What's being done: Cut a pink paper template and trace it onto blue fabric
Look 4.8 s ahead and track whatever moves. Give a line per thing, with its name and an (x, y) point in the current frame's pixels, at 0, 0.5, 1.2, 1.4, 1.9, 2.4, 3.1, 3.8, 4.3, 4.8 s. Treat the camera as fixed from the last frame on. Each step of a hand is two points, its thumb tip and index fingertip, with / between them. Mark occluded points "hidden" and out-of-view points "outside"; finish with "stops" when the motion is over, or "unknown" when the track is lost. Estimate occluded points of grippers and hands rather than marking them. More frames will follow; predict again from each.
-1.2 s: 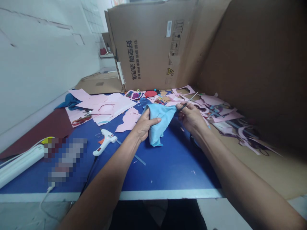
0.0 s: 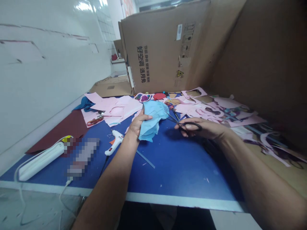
light blue fabric: (153, 119) (155, 121) (155, 120) (155, 120) (156, 121) (156, 121) (158, 124) (159, 125) (160, 127) (161, 128)
right hand: (184, 128)/(176, 130) (183, 126)/(177, 128) (182, 128)/(174, 129) (182, 129)/(174, 129) (181, 128)/(173, 129) (181, 131)/(172, 130) (181, 132)/(174, 132) stops

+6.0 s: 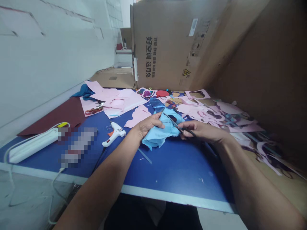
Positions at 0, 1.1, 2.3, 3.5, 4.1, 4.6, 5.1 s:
light blue fabric: (163, 127) (164, 131) (163, 120) (166, 117) (167, 120) (162, 114) (161, 114)
small black-handled scissors: (179, 128) (179, 130) (185, 110) (186, 108) (189, 110) (189, 109) (183, 111)
left hand: (164, 129)/(172, 114) (166, 135)/(170, 126) (166, 112)/(166, 98) (158, 111)/(164, 108) (160, 111)/(166, 109) (151, 107)/(160, 103) (150, 109)/(159, 105)
right hand: (182, 134)/(178, 136) (182, 134)/(175, 134) (179, 114)/(176, 108) (183, 107)/(179, 110) (180, 117)/(183, 110) (186, 107)/(181, 111) (179, 112)/(176, 112)

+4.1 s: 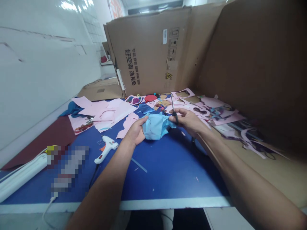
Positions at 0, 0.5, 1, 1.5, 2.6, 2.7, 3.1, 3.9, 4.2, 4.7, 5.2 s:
light blue fabric: (156, 126) (151, 121) (150, 121) (146, 118) (151, 117) (153, 119) (154, 120) (152, 120) (153, 119) (153, 118) (157, 124)
small black-handled scissors: (174, 112) (173, 112) (168, 115) (170, 117) (171, 116) (171, 118) (174, 116) (173, 116) (171, 116) (170, 119) (173, 114)
left hand: (148, 118)/(154, 115) (140, 116)/(147, 110) (139, 117)/(146, 112) (135, 116)/(143, 109) (134, 110)/(149, 109) (139, 110)/(154, 109) (152, 117)/(154, 112) (163, 128)/(160, 114) (151, 116)/(153, 113) (143, 117)/(148, 113) (149, 118)/(153, 118)
right hand: (167, 121)/(170, 113) (170, 111)/(167, 115) (164, 117)/(163, 117) (164, 116)/(167, 118) (161, 118)/(170, 120) (162, 118)/(170, 119) (164, 117)/(171, 118) (162, 119)/(170, 119) (160, 121)/(168, 120) (166, 114)/(166, 118) (164, 119)/(173, 117)

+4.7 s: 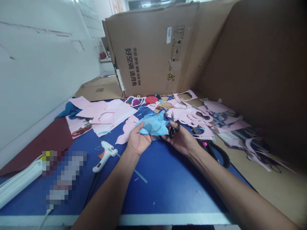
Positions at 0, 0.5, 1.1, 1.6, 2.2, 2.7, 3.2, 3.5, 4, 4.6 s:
light blue fabric: (155, 125) (159, 132) (158, 127) (158, 127) (160, 128) (161, 128) (160, 128) (153, 124) (142, 120) (138, 120)
small black-handled scissors: (173, 127) (176, 123) (178, 122) (176, 122) (176, 123) (180, 120) (183, 118) (176, 120) (160, 134) (151, 142)
left hand: (144, 122)/(149, 119) (151, 124)/(154, 124) (153, 122)/(154, 119) (150, 121)/(153, 120) (149, 121)/(156, 119) (157, 123)/(159, 123) (154, 125)/(157, 121) (144, 122)/(147, 115) (135, 122)/(136, 111) (133, 124)/(131, 111)
right hand: (169, 122)/(169, 125) (167, 127)/(176, 125) (168, 125)/(177, 123) (166, 127)/(174, 125) (166, 127)/(174, 125) (169, 125)/(176, 123) (172, 122)/(177, 119) (168, 122)/(168, 119) (153, 142)/(153, 135) (147, 148)/(145, 146)

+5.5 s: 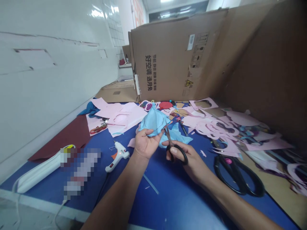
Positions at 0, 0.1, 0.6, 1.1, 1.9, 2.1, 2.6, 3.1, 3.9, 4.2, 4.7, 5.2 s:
light blue fabric: (157, 124) (158, 124) (156, 123) (156, 123) (155, 123) (155, 123) (155, 123) (155, 123) (165, 134) (164, 135) (161, 133) (159, 131)
small black-handled scissors: (172, 144) (172, 144) (170, 144) (169, 144) (170, 144) (169, 144) (169, 145) (169, 145) (165, 150) stops
left hand: (153, 131)/(153, 117) (154, 131)/(153, 117) (153, 131)/(150, 116) (152, 131)/(149, 116) (152, 131)/(150, 118) (152, 131)/(149, 118) (152, 132)/(150, 121) (152, 131)/(150, 119) (156, 124)/(154, 127) (156, 127)/(152, 126) stops
right hand: (169, 148)/(162, 146) (169, 147)/(162, 146) (167, 147)/(160, 146) (166, 146)/(159, 145) (167, 146)/(159, 146) (167, 146)/(159, 146) (167, 146)/(158, 146) (166, 147)/(158, 146) (158, 154)/(157, 157) (158, 154)/(156, 155) (158, 155)/(157, 153) (160, 152)/(157, 151)

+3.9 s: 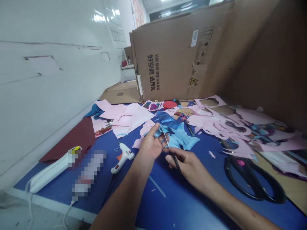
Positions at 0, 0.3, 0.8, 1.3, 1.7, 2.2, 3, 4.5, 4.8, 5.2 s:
light blue fabric: (170, 135) (169, 135) (166, 133) (164, 132) (165, 130) (166, 130) (167, 129) (165, 128) (162, 127) (162, 126)
small black-handled scissors: (170, 151) (170, 151) (171, 150) (171, 150) (174, 147) (175, 146) stops
left hand: (161, 124)/(159, 127) (161, 127)/(157, 127) (160, 126)/(155, 126) (160, 126)/(156, 126) (164, 129)/(160, 128) unknown
right hand: (164, 155)/(163, 159) (164, 156)/(161, 156) (164, 157)/(162, 154) (166, 153)/(162, 152) (169, 149)/(164, 150) (171, 147)/(164, 148) stops

